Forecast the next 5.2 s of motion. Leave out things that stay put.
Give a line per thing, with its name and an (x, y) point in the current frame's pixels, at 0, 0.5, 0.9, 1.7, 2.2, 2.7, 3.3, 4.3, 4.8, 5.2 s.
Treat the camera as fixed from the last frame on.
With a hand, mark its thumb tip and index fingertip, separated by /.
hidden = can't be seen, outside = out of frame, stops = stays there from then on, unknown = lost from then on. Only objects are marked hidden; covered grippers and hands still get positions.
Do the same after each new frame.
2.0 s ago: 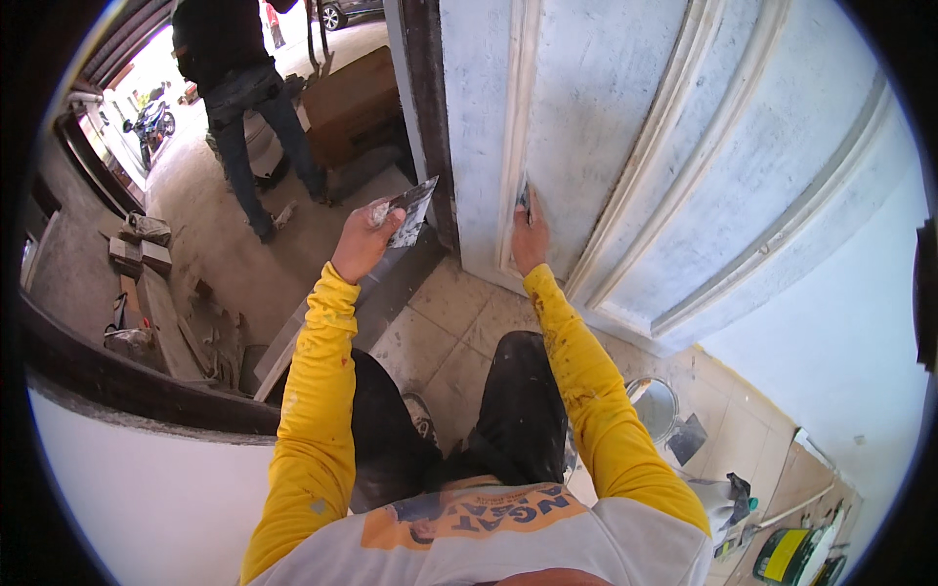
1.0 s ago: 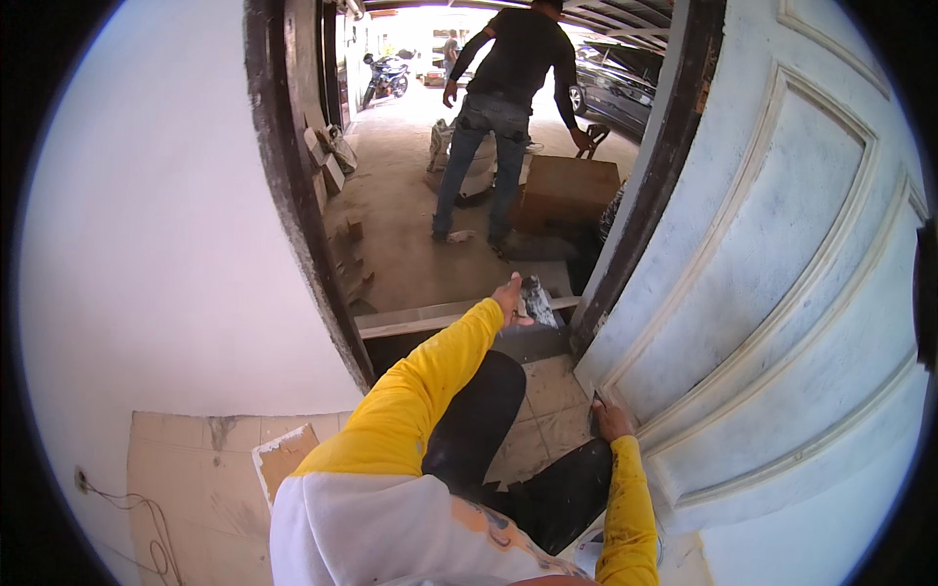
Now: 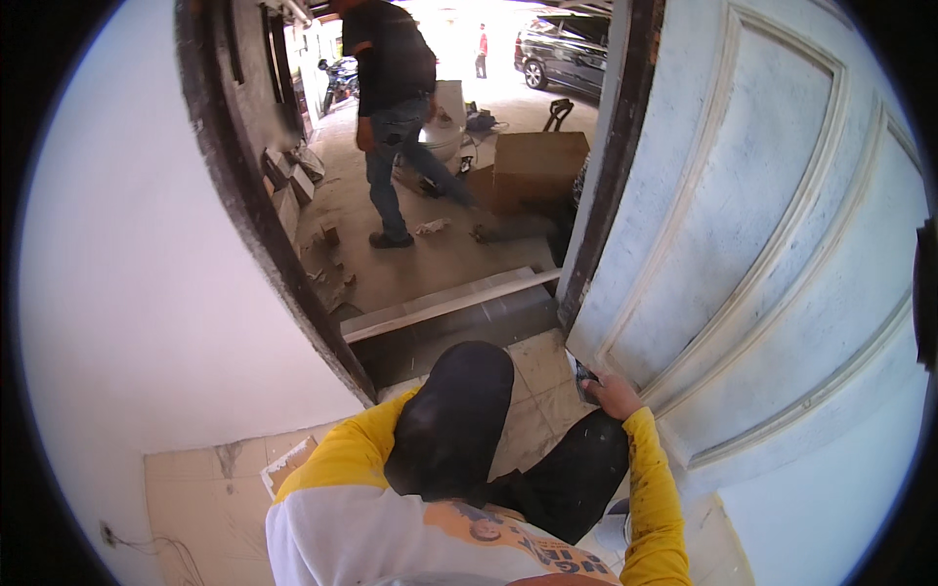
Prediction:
wide shiny metal putty scraper: (479, 278) (463, 277) (550, 305) (521, 323) (526, 331) (528, 333) (540, 316) (559, 321) (564, 335) (559, 331)
dark putty-stained metal scraper: (582, 377) (588, 374) (595, 375) (575, 358) (578, 361) (581, 360) (592, 326) (692, 349) (697, 351) (599, 338)
left hand: (432, 376)/(424, 381) (451, 270)/(453, 278) (543, 290)/(547, 289) (514, 307)/(524, 312) (520, 316)/(529, 322) (524, 317)/(531, 323) (524, 300)/(537, 300) (552, 297)/(571, 294) (551, 311)/(568, 307) (547, 307)/(566, 305)
right hand: (583, 384)/(587, 365) (593, 386)/(593, 367) (601, 387)/(602, 373) (583, 371)/(582, 356) (583, 376)/(582, 362) (587, 372)/(587, 358) (608, 348)/(606, 325) (676, 359)/(706, 333) (682, 366)/(711, 354) (604, 373)/(599, 343)

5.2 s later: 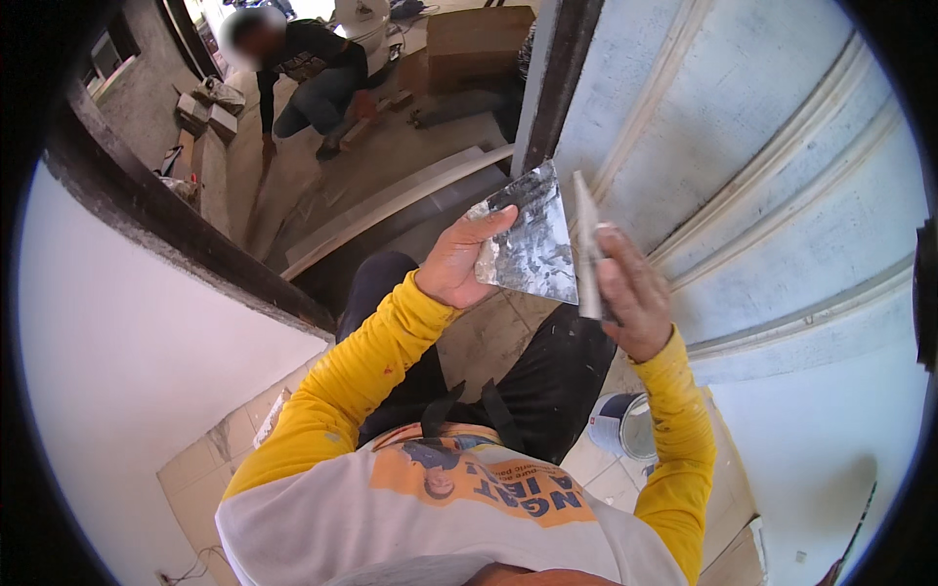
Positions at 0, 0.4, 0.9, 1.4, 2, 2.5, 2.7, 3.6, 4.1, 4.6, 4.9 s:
wide shiny metal putty scraper: (531, 237) (512, 225) (527, 228) (484, 192) (478, 211) (484, 211) (481, 213) stops
dark putty-stained metal scraper: (586, 246) (572, 236) (554, 270) (625, 230) (602, 202) (603, 223) (594, 212) (598, 202) (603, 210) (593, 230) (603, 200)
left hand: (511, 208)/(535, 201) (491, 199)/(510, 185) (522, 236)/(544, 216) (480, 203)/(482, 189) (479, 216)/(474, 204) (485, 216)/(480, 204) (482, 216)/(477, 205) stops
right hand: (594, 288)/(588, 256) (593, 268)/(582, 232) (564, 289)/(582, 253) (629, 241)/(625, 231) (595, 210)/(611, 201) (594, 226)/(605, 215) (588, 217)/(602, 209) (589, 204)/(609, 196) (593, 214)/(611, 205) (589, 230)/(604, 214) (596, 209)/(610, 197)

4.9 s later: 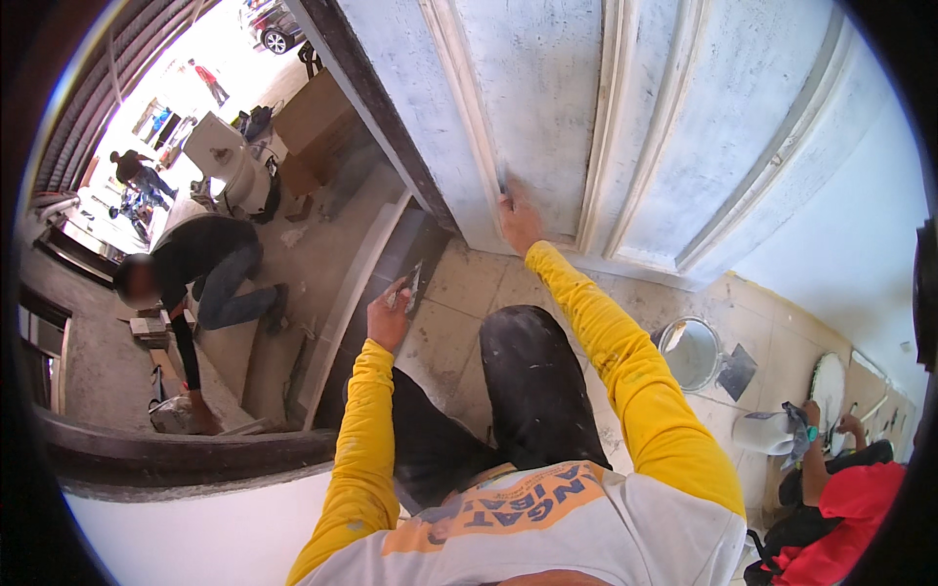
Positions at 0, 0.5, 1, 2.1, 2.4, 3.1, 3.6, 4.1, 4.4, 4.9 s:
wide shiny metal putty scraper: (412, 286) (402, 289) (409, 289) (427, 306) (424, 303) (516, 256) (645, 309) (660, 307) (622, 331) (613, 323)
dark putty-stained metal scraper: (504, 186) (508, 200) (523, 238) (520, 209) (512, 200) (740, 354) (708, 326) (653, 370) (640, 353) (659, 373)
left hand: (409, 289)/(403, 279) (404, 292)/(395, 282) (410, 295)/(406, 284) (427, 314)/(425, 300) (418, 311)/(420, 302) (487, 279)/(495, 248) (623, 318)/(636, 283) (635, 306)/(656, 288) (619, 316)/(620, 316) (609, 296)/(603, 299)
right hand: (503, 200)/(509, 178) (506, 215)/(514, 195) (514, 243)/(518, 225) (517, 223)/(523, 198) (505, 212)/(508, 189) (736, 348)/(724, 353) (715, 339)/(711, 330) (662, 388)/(659, 369) (654, 381)/(646, 359) (667, 358)/(667, 357)

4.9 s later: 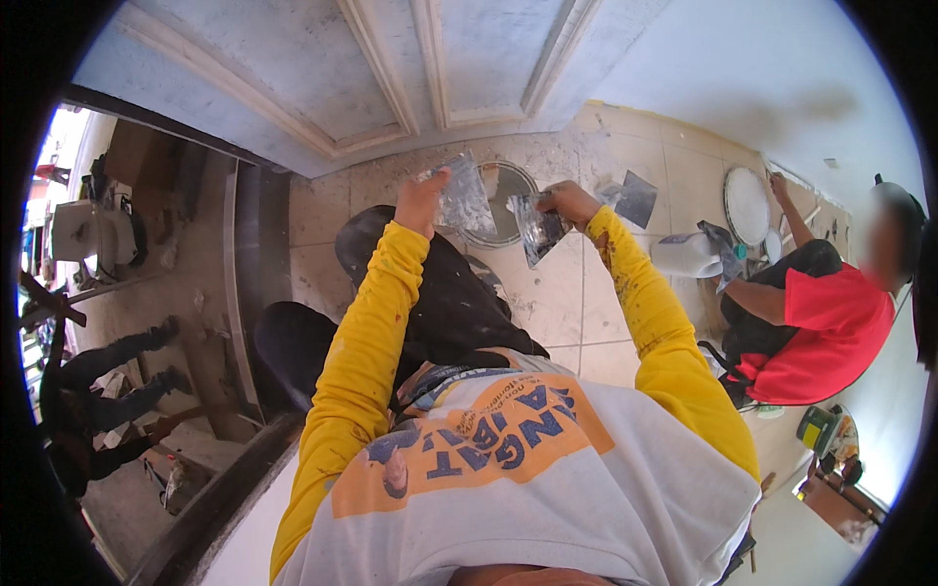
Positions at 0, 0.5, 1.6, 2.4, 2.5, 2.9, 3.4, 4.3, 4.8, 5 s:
wide shiny metal putty scraper: (462, 196) (470, 193) (496, 223) (487, 235) (483, 239) (476, 239) (441, 218) (465, 235) (476, 235) (462, 233)
dark putty-stained metal scraper: (538, 227) (562, 246) (561, 265) (541, 258) (541, 259) (548, 262) (557, 243) (525, 242) (555, 241) (584, 253)
flat wooden mixing stick: (491, 182) (491, 182) (517, 190) (513, 202) (513, 203) (510, 209) (520, 185) (521, 203) (521, 209) (534, 199)
left hand: (445, 171)/(443, 176) (447, 173)/(451, 168) (511, 189)/(502, 174) (498, 192)/(485, 189) (500, 194)/(482, 191) (497, 205)/(483, 197) (490, 162)/(469, 162) (487, 205)/(475, 193) (501, 203)/(501, 201) (508, 188)/(494, 189)
right hand: (540, 209)/(541, 208) (569, 235)/(569, 234) (559, 258)/(558, 251) (550, 281)/(540, 253) (551, 280)/(540, 253) (560, 272)/(557, 252) (571, 236)/(565, 231) (536, 235)/(535, 235) (568, 239)/(566, 229) (595, 243)/(590, 228)

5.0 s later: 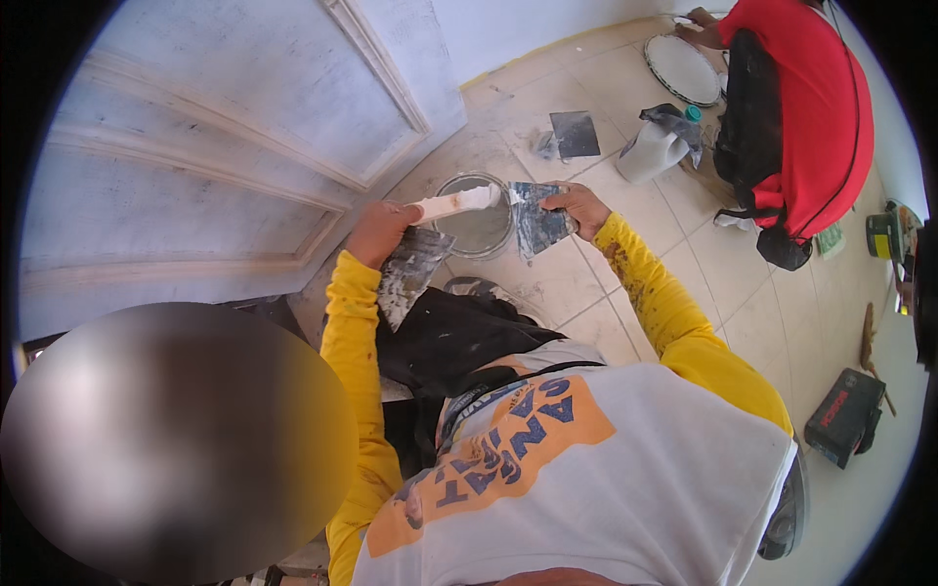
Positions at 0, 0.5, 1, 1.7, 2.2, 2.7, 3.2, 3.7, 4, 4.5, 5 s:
wide shiny metal putty scraper: (410, 271) (446, 300) (432, 250) (348, 264) (334, 300) (251, 341) (263, 370) (259, 364) (259, 374) (260, 365) (258, 364)
dark putty-stained metal scraper: (538, 217) (495, 226) (514, 220) (367, 236) (338, 237) (314, 252) (278, 255) (286, 249) (286, 261) (286, 258) (294, 255)
left hand: (420, 211)/(416, 218) (446, 227)/(430, 241) (416, 210)/(419, 216) (327, 267)/(345, 240) (343, 323)/(315, 289) (271, 360)/(243, 340) (253, 383)/(251, 370) (249, 376)/(246, 363) stops
right hand: (541, 201)/(530, 191) (497, 217)/(495, 200) (526, 213)/(512, 210) (421, 243)/(375, 260) (397, 216)/(352, 256) (340, 253)/(313, 248) (290, 265)/(281, 247) (300, 260)/(289, 241) (288, 270)/(281, 247) (290, 266)/(279, 247) (297, 260)/(285, 245)

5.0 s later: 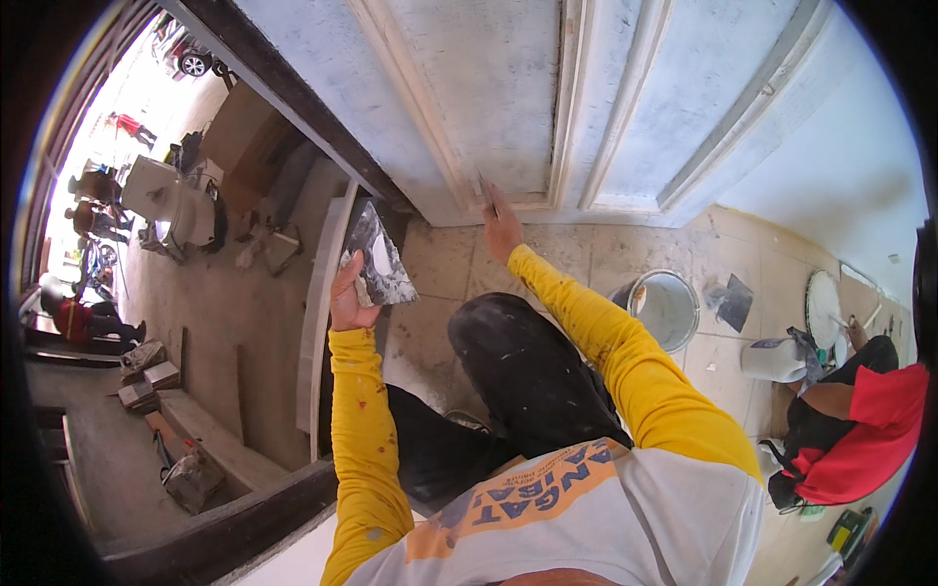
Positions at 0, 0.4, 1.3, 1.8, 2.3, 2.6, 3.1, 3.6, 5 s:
dark putty-stained metal scraper: (487, 196) (483, 203) (468, 175) (473, 186) (469, 176) (459, 214) (451, 247) (487, 208) (491, 198)
left hand: (357, 260)/(363, 242) (357, 260)/(363, 242) (359, 257)/(366, 240) (362, 260)/(367, 240) (373, 262)/(375, 241) (391, 278)/(385, 234) (377, 250)/(381, 230) (354, 248)/(355, 229) (378, 263)/(374, 234)
right hand: (486, 203)/(485, 180) (477, 203)/(477, 181) (465, 189)/(465, 165) (469, 198)/(476, 174) (468, 193)/(473, 166) (475, 239)/(452, 208) (492, 253)/(450, 250) (509, 221)/(485, 205) (484, 216)/(487, 195)

